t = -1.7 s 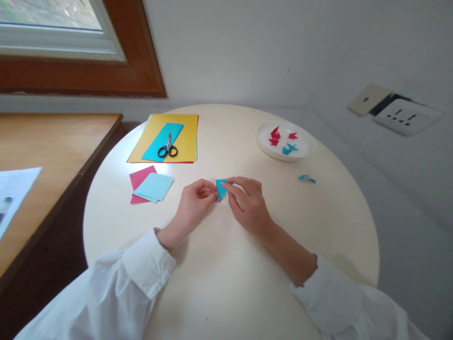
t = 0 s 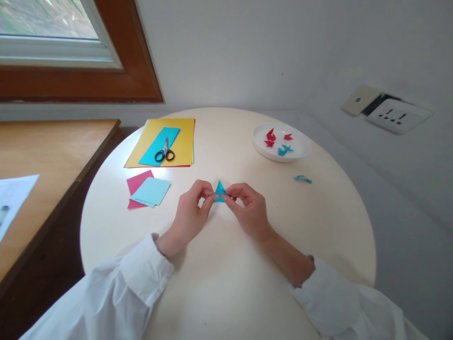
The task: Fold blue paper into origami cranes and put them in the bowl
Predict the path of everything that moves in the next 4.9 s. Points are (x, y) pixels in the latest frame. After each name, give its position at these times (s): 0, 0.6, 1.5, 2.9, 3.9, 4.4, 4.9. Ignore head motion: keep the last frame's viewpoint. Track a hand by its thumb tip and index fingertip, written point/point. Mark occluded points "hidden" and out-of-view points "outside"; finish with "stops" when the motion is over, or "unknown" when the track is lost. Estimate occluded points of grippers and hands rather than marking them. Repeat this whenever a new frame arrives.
folded blue origami paper: (220, 193) (221, 193) (225, 196) (226, 199) (232, 199) (231, 202) (229, 201)
left hand: (214, 196)/(211, 195) (214, 197)/(215, 195) (215, 196)/(219, 197) (220, 192)/(218, 195) (223, 200)/(221, 204) (223, 203)/(221, 206) (224, 205)/(220, 205)
right hand: (223, 196)/(225, 194) (225, 197)/(226, 198) (233, 183)/(233, 187) (223, 197)/(225, 195) (226, 200)/(227, 202) (226, 201)/(230, 205) (228, 199)/(231, 203)

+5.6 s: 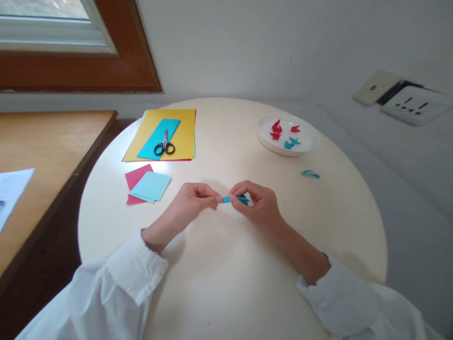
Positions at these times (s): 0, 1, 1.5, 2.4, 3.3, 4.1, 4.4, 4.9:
folded blue origami paper: (231, 199) (231, 201) (231, 201) (233, 201) (226, 195) (223, 190) (219, 192) (216, 195)
left hand: (221, 201)/(221, 204) (225, 202)/(217, 197) (222, 203)/(218, 198) (228, 201)/(218, 201) (225, 196)/(214, 197) (225, 191)/(213, 192) (222, 196)/(223, 186) (222, 195)/(222, 194)
right hand: (231, 197)/(235, 202) (230, 199)/(233, 203) (231, 199)/(234, 204) (231, 199)/(233, 204) (229, 192)/(229, 197) (228, 193)/(226, 192) (227, 196)/(224, 194) (225, 200)/(227, 196)

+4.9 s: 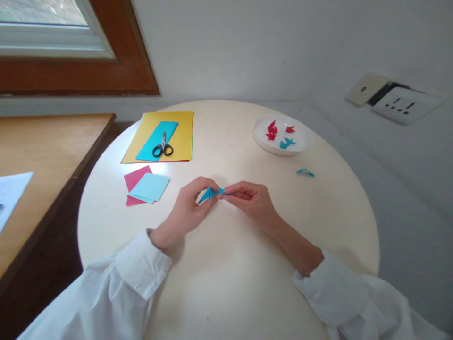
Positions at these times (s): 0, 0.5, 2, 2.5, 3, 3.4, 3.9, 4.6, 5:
right hand: (222, 199)/(224, 195) (222, 193)/(225, 195) (221, 197)/(226, 202) (226, 191)/(225, 186) (224, 190)/(226, 186) (223, 189)/(228, 196) (224, 190)/(224, 198) (225, 189)/(224, 195) (224, 193)/(224, 200)

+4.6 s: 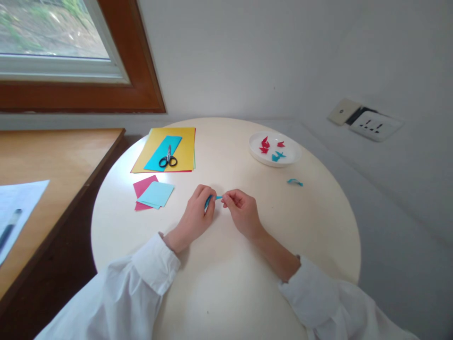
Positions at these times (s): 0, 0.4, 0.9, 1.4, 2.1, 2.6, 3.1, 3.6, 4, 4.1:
folded blue origami paper: (213, 198) (210, 203) (212, 227) (238, 285) hidden hidden hidden hidden hidden hidden
left hand: (213, 198)/(217, 201) (213, 204)/(215, 202) (218, 228)/(219, 219) (234, 294)/(224, 300) unknown
right hand: (224, 195)/(223, 201) (223, 199)/(223, 205) (221, 229)/(223, 231) (256, 300)/(251, 289) unknown

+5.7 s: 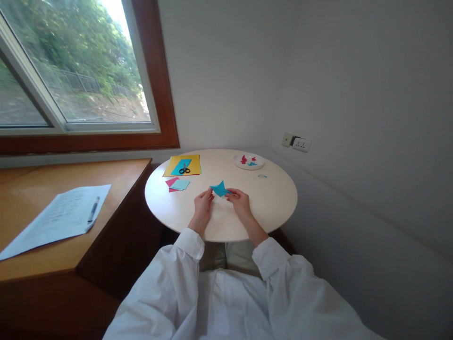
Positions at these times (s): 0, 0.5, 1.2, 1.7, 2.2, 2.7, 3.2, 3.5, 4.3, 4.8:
folded blue origami paper: (220, 190) (219, 194) (223, 194) (223, 197) (222, 197) stops
left hand: (211, 187)/(211, 191) (215, 189)/(214, 191) (221, 193)/(218, 190) (224, 194)/(222, 194) stops

